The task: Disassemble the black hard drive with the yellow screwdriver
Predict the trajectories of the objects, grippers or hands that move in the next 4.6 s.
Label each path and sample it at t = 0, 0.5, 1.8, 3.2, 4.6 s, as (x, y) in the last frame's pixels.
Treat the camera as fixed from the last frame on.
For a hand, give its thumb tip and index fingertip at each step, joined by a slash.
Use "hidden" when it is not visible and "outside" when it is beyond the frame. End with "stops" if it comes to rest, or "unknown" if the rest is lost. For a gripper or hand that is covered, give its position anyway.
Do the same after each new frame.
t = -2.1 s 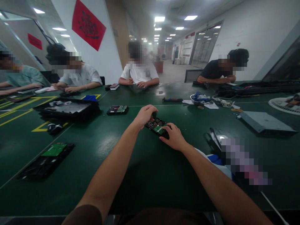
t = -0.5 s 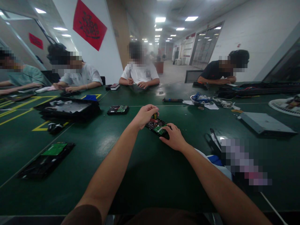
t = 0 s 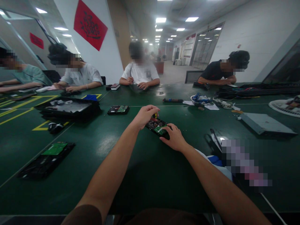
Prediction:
right hand: (162, 137)/(163, 128) (162, 137)/(163, 128) (162, 137)/(162, 128) (188, 131)/(187, 130) (162, 129)/(161, 129)

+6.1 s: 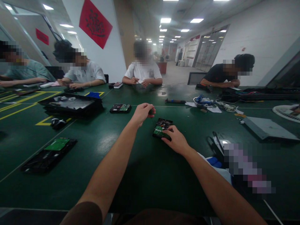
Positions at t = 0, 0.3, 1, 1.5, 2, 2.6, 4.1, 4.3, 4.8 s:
yellow and black screwdriver: (151, 112) (152, 112) (154, 113) (153, 113) (152, 114) (156, 115) (159, 116) (159, 116) (158, 113)
left hand: (154, 105)/(154, 108) (156, 104)/(155, 108) (157, 105)/(157, 110) (158, 105)/(157, 110) (158, 106)/(157, 110) (161, 107)/(160, 112) (164, 109)/(161, 113) (165, 109)/(163, 112) (164, 108)/(160, 111)

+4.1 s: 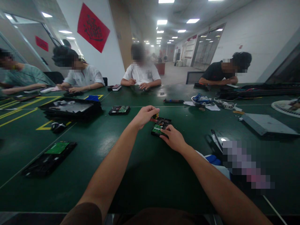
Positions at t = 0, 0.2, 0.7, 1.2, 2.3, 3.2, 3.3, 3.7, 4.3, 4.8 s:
left hand: (161, 109)/(158, 112) (161, 109)/(160, 112) (161, 108)/(157, 111) (158, 109)/(157, 111) (156, 108)/(156, 111) stops

